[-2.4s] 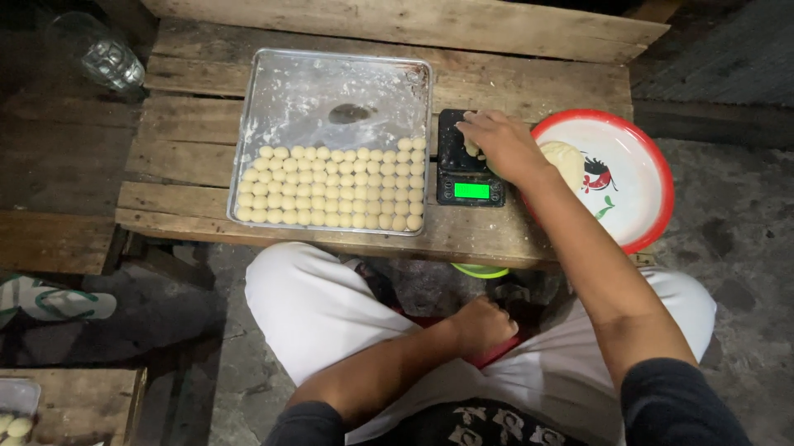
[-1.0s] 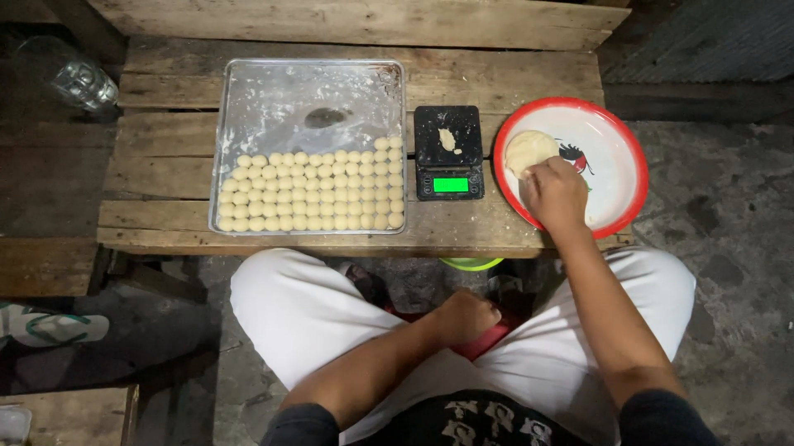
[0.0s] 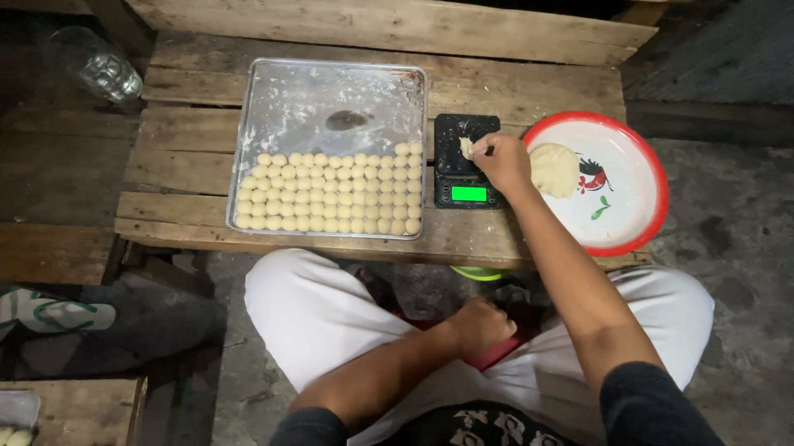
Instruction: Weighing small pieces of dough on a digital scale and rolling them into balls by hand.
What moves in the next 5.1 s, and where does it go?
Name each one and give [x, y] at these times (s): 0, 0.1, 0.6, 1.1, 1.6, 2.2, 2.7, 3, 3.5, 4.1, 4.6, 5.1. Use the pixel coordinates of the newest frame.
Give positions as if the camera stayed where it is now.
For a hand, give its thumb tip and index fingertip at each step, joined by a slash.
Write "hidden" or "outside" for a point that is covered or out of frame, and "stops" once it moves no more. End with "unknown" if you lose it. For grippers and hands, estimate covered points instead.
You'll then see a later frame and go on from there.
small dough piece: [466, 147] [466, 147] [466, 147] [466, 147] [466, 147] [469, 150] [490, 134] [475, 258] hidden hidden hidden hidden
left hand: [509, 335]/[498, 335] [508, 334]/[498, 334] [509, 332]/[498, 334] [508, 332]/[497, 336] [510, 333]/[497, 336] [508, 332]/[497, 335] [512, 306]/[508, 302] [470, 224]/[485, 230] [522, 317]/[533, 295] [540, 420]/[574, 341] [501, 385]/[551, 309] outside/[580, 351]
right hand: [474, 155]/[472, 152] [473, 157]/[473, 152] [478, 152]/[480, 139] [488, 146]/[483, 128] [501, 150]/[489, 132] [481, 159]/[465, 146] [491, 142]/[493, 136] [487, 259]/[487, 258] [527, 371]/[537, 290] outside/[590, 352] outside/[563, 414] [548, 371]/[575, 315]

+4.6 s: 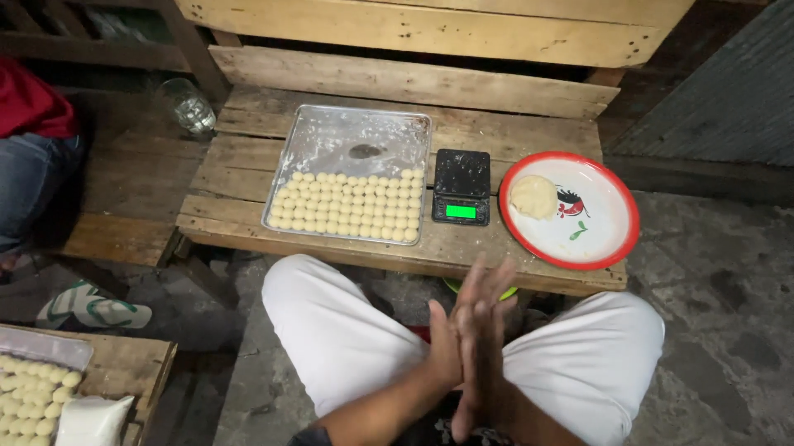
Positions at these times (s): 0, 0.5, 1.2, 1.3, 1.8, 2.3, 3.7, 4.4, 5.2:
small dough piece: hidden hidden hidden hidden hidden [406, 247] hidden [396, 174] [396, 174]
left hand: [445, 305]/[493, 264] [492, 348]/[511, 290] [498, 311]/[519, 276] [489, 298]/[512, 280] [471, 293]/[491, 276] [408, 243]/[419, 237] [393, 167]/[402, 165] [442, 193]/[435, 175] [493, 326]/[490, 325]
right hand: [465, 430]/[486, 321] [501, 330]/[526, 287] [495, 350]/[528, 289] [493, 319]/[542, 274] [466, 367]/[477, 293] [572, 282]/[618, 241] [609, 249]/[618, 237] [598, 254]/[609, 240] [566, 254]/[576, 235]

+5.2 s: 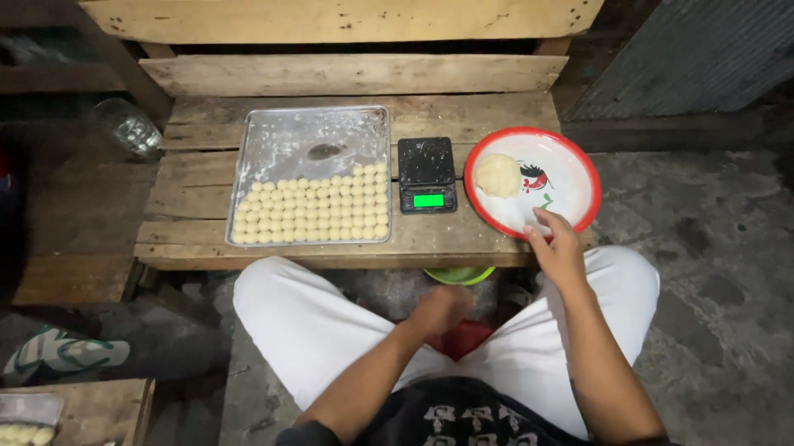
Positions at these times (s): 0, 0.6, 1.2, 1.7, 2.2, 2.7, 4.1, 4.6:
small dough piece: hidden hidden hidden hidden hidden hidden [512, 194] [545, 185]
left hand: [469, 306]/[466, 305] [492, 260]/[493, 242] [514, 230]/[497, 202] [517, 229]/[501, 209] [510, 230]/[502, 216] [506, 227]/[500, 212] [494, 197]/[501, 164] [505, 184]/[516, 155]
right hand: [529, 227]/[537, 207] [500, 198]/[501, 185] [495, 190]/[493, 186] [506, 197]/[504, 192] [503, 194]/[516, 186] [500, 197]/[509, 182] [512, 199]/[507, 195] [560, 185]/[578, 169]

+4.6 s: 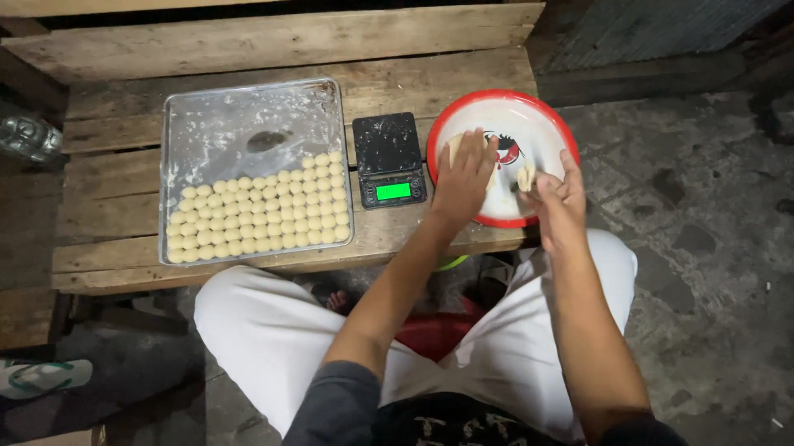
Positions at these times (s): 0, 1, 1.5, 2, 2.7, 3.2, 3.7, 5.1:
small dough piece: [525, 177] [392, 156] [386, 153] [386, 153] [379, 154] [388, 216] hidden hidden
left hand: [479, 176]/[490, 143] [380, 159]/[383, 144] [417, 277]/[417, 276] [427, 287]/[424, 282] [425, 292]/[426, 293] [371, 227]/[414, 230] [398, 290]/[409, 267] [392, 360]/[422, 294]
right hand: [542, 179]/[562, 155] [472, 191]/[508, 152] [457, 216]/[463, 208] [455, 208]/[464, 198] [383, 159]/[375, 137] [392, 220]/[392, 197] [407, 335]/[423, 258] outside/[406, 382]

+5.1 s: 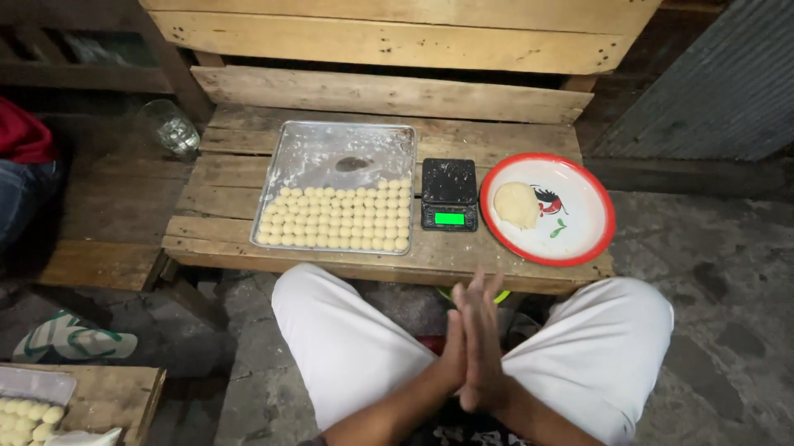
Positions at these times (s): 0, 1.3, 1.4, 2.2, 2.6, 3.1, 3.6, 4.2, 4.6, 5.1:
small dough piece: hidden hidden hidden hidden [425, 285] [348, 170] [367, 177] [370, 180] stops
left hand: [452, 307]/[479, 269] [464, 288]/[481, 273] [486, 291]/[484, 285] [447, 342]/[457, 291] [419, 268]/[427, 271] [362, 165]/[360, 171] [375, 175]/[368, 175] [385, 176]/[375, 166] [321, 178]/[303, 168] [348, 193]/[330, 178]
right hand: [468, 409]/[469, 311] [474, 346]/[490, 283] [474, 343]/[487, 281] [454, 325]/[477, 259] [542, 298]/[566, 240] [627, 260]/[625, 240] [601, 253]/[601, 236] [592, 251]/[594, 234] [589, 251]/[589, 234] [564, 250]/[583, 229]

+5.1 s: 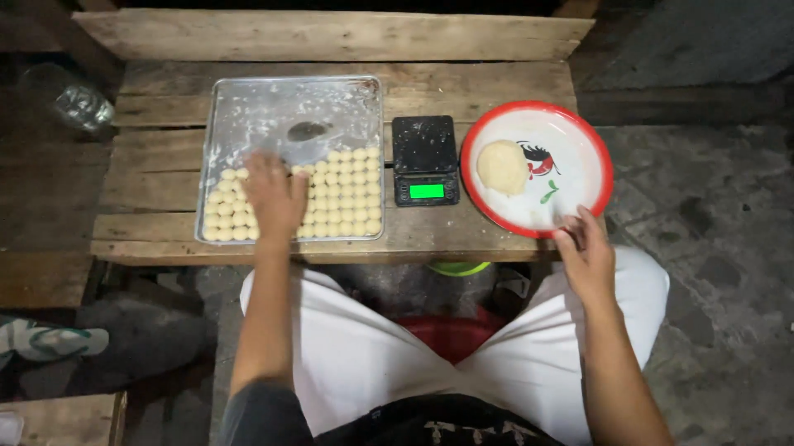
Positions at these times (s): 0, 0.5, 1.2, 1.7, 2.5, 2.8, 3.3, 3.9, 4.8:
small dough piece: hidden hidden hidden hidden hidden hidden [547, 203] [548, 180] [430, 146]
left hand: [305, 178]/[281, 160] [519, 248]/[520, 231] [516, 237]/[521, 220] [510, 232]/[518, 220] [521, 209]/[527, 190] [520, 212]/[529, 178] [519, 211]/[526, 175] [525, 185]/[522, 174] [434, 168]/[431, 163]
right hand: [558, 234]/[581, 208] [504, 195]/[529, 179] [519, 194]/[547, 170] [522, 195]/[537, 173] [519, 191]/[532, 177] [529, 187]/[529, 182] [553, 206]/[548, 196] [575, 191]/[589, 161] [542, 187]/[585, 158]

